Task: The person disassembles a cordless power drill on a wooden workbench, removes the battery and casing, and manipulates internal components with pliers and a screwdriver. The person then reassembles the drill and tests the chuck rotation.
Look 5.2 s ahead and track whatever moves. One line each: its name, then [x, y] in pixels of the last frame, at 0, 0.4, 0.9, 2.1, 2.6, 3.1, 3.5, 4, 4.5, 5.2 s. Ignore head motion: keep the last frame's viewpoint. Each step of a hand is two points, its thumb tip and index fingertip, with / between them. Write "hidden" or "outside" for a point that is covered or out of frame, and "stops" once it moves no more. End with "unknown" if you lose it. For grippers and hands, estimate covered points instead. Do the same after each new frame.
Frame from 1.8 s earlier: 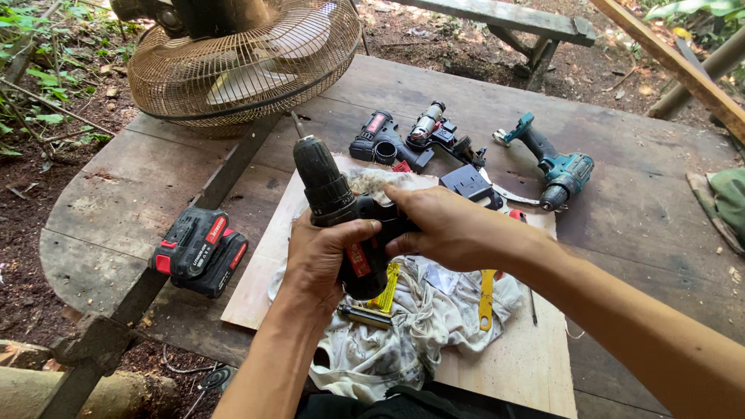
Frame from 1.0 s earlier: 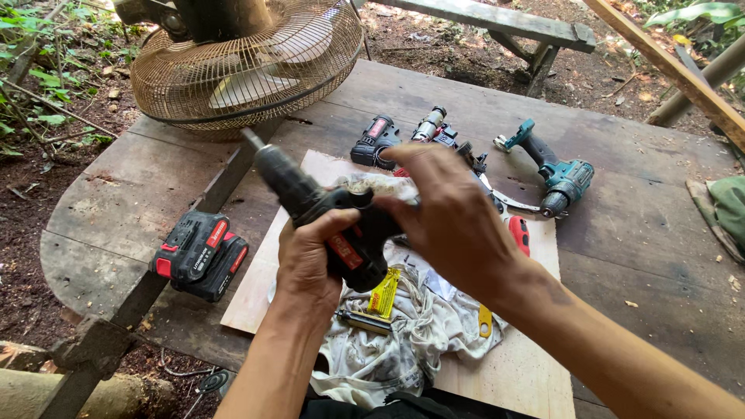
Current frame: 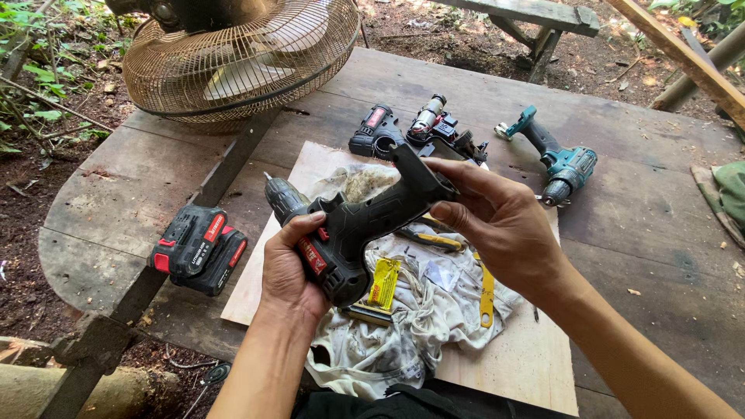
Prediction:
black cordless drill: [346, 233] [335, 231] [330, 236] [322, 233] [321, 232] [327, 231] [352, 224] [377, 206] [389, 203] [381, 208]
left hand: [318, 213]/[322, 212] [303, 220]/[318, 204] [295, 226]/[312, 213] [287, 225]/[303, 206] [280, 233]/[289, 201] [297, 226]/[302, 202] [314, 186]/[332, 189] [354, 165]/[371, 186] [352, 129]/[384, 157] [329, 140]/[384, 179]
right hand: [431, 212]/[421, 158] [427, 202]/[414, 168] [437, 208]/[419, 191] [387, 209]/[400, 171] [386, 217]/[420, 152] [403, 207]/[417, 160] [434, 199]/[435, 205] [393, 236]/[394, 180] [388, 246]/[399, 227] [381, 253]/[385, 223]

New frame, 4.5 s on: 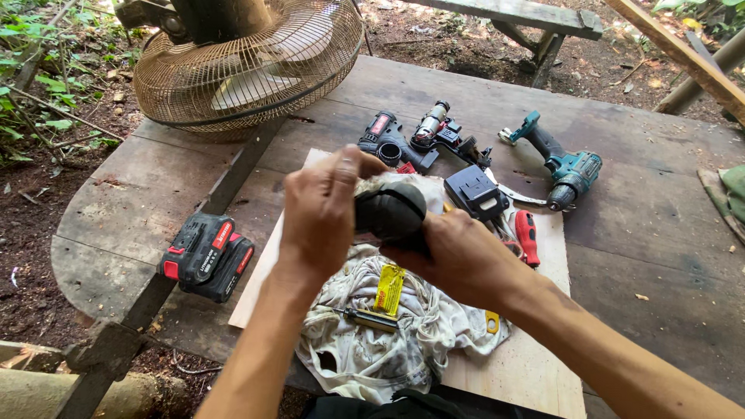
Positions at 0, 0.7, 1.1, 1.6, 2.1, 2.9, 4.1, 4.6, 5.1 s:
black cordless drill: [388, 212] [379, 217] [374, 220] [372, 216] [377, 214] [377, 215] [384, 191] [384, 196] [355, 210]
left hand: [348, 140]/[382, 166] [325, 152]/[382, 189] [318, 163]/[377, 192] [312, 160]/[373, 188] [323, 156]/[378, 181] [325, 160]/[377, 186] [357, 193]/[380, 182] [326, 174]/[388, 168] [306, 175]/[355, 171]
right hand: [388, 254]/[399, 235] [380, 262]/[384, 231] [383, 256]/[385, 220] [386, 262]/[404, 229] [384, 268]/[409, 247] [396, 268]/[414, 243] [412, 224]/[413, 183] [397, 232]/[406, 161] [366, 284]/[379, 170]

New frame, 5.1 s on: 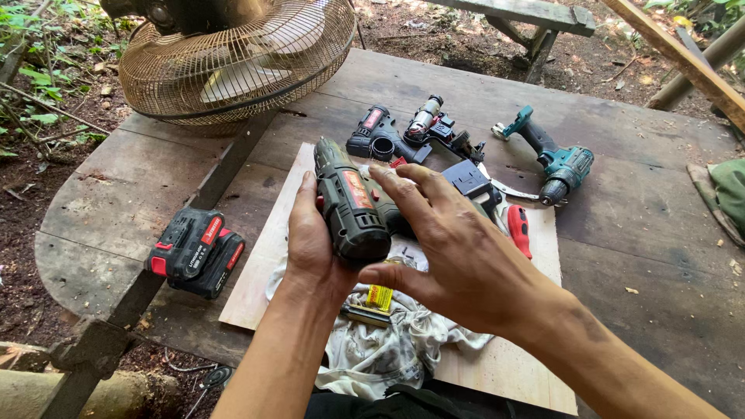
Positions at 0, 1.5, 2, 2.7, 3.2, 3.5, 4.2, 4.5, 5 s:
black cordless drill: [353, 207] [386, 151] [392, 154] [394, 172] [377, 176] [398, 190] [411, 210] [409, 210] [401, 212]
red-handled screwdriver: [521, 240] [521, 240] [521, 240] [521, 240] [521, 240] [532, 236] [532, 242] [600, 167] [708, 160]
left hand: [304, 172]/[353, 169] [318, 144]/[354, 135] [326, 139]/[365, 141] [340, 178]/[369, 150] [325, 170]/[357, 148] [341, 199]/[377, 171] [359, 210]/[393, 183] [349, 210]/[381, 183] [352, 216]/[382, 189]
right hand: [364, 281]/[378, 167] [383, 184]/[401, 143] [385, 190]/[388, 159] [398, 231]/[398, 223] [485, 251]/[489, 253] [519, 250]/[538, 250] [510, 219]/[502, 236] [537, 178]/[530, 181] [587, 149]/[594, 147]

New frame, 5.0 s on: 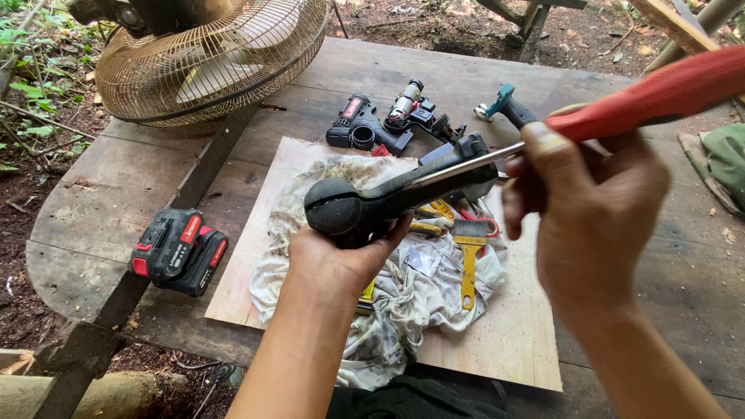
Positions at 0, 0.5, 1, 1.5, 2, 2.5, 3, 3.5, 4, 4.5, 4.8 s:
black cordless drill: [378, 203] [374, 205] [350, 213] [355, 208] [379, 189] [368, 198] [348, 216] [356, 233] [358, 237] stops
red-handled screwdriver: [582, 123] [537, 137] [508, 185] [449, 243] [435, 242] [418, 240] [399, 239] stops
left hand: [328, 209]/[358, 180] [336, 206]/[365, 180] [278, 187]/[316, 175] [293, 162]/[328, 161] [329, 162]/[347, 172] [319, 158]/[359, 162] [313, 188]/[351, 182] [323, 245]/[343, 220] [345, 268]/[341, 232] [353, 276]/[348, 234] [350, 273]/[345, 238]
right hand: [539, 125]/[549, 123] [467, 153]/[476, 152] [490, 204]/[500, 210] [450, 214]/[457, 194] [387, 227]/[408, 165] [357, 251]/[368, 162] [371, 252]/[376, 192] [379, 257]/[381, 220] [386, 258]/[381, 221] [391, 260]/[384, 222] [376, 282]/[371, 225]

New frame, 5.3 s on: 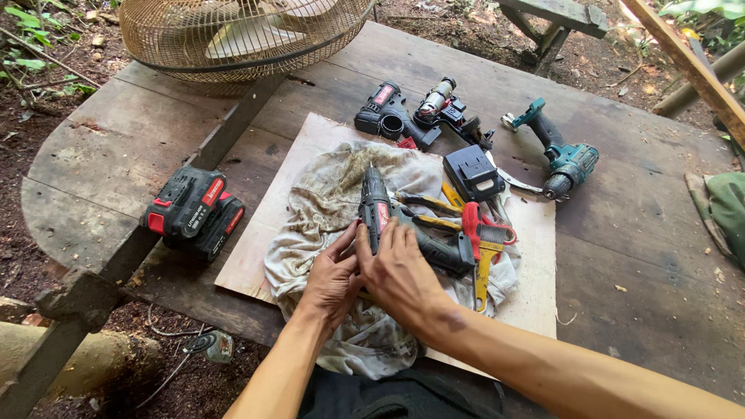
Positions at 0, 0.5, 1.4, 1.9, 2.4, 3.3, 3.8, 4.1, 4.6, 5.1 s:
black drill casing half: hidden hidden [401, 220] [418, 204] [428, 196] [437, 203] stops
left hand: [365, 247]/[360, 221] [367, 246]/[361, 219] [369, 253]/[364, 216] [361, 254]/[362, 212] [371, 265]/[379, 226] [367, 266]/[358, 227] [368, 266]/[361, 227] [366, 265]/[359, 228] [367, 266]/[365, 230] [363, 259]/[355, 241]
right hand: [368, 265]/[368, 219] [377, 262]/[370, 225] [418, 250]/[427, 223] [431, 226]/[448, 220] [431, 218]/[459, 199] [389, 255]/[397, 255] stops

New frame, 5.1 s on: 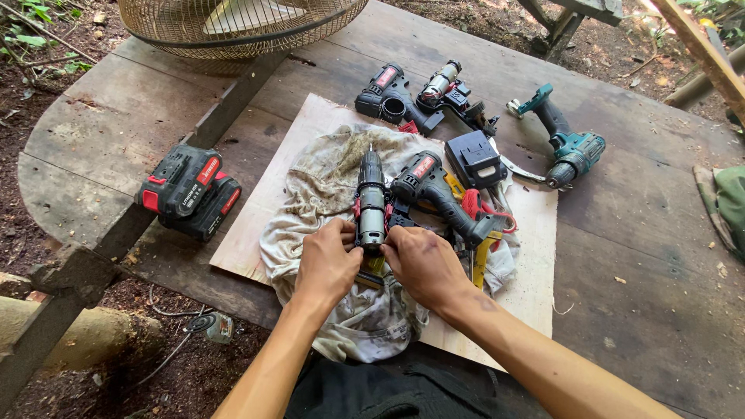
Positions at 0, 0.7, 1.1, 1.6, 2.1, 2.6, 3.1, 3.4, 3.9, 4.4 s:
left hand: [360, 247]/[352, 229] [359, 246]/[351, 240] [357, 242]/[351, 239] [354, 236]/[349, 238] [358, 238]/[354, 235] [351, 235]/[350, 237] [353, 238]/[352, 235] [355, 239]/[353, 236] [354, 239]/[355, 241] [365, 200]/[355, 192]

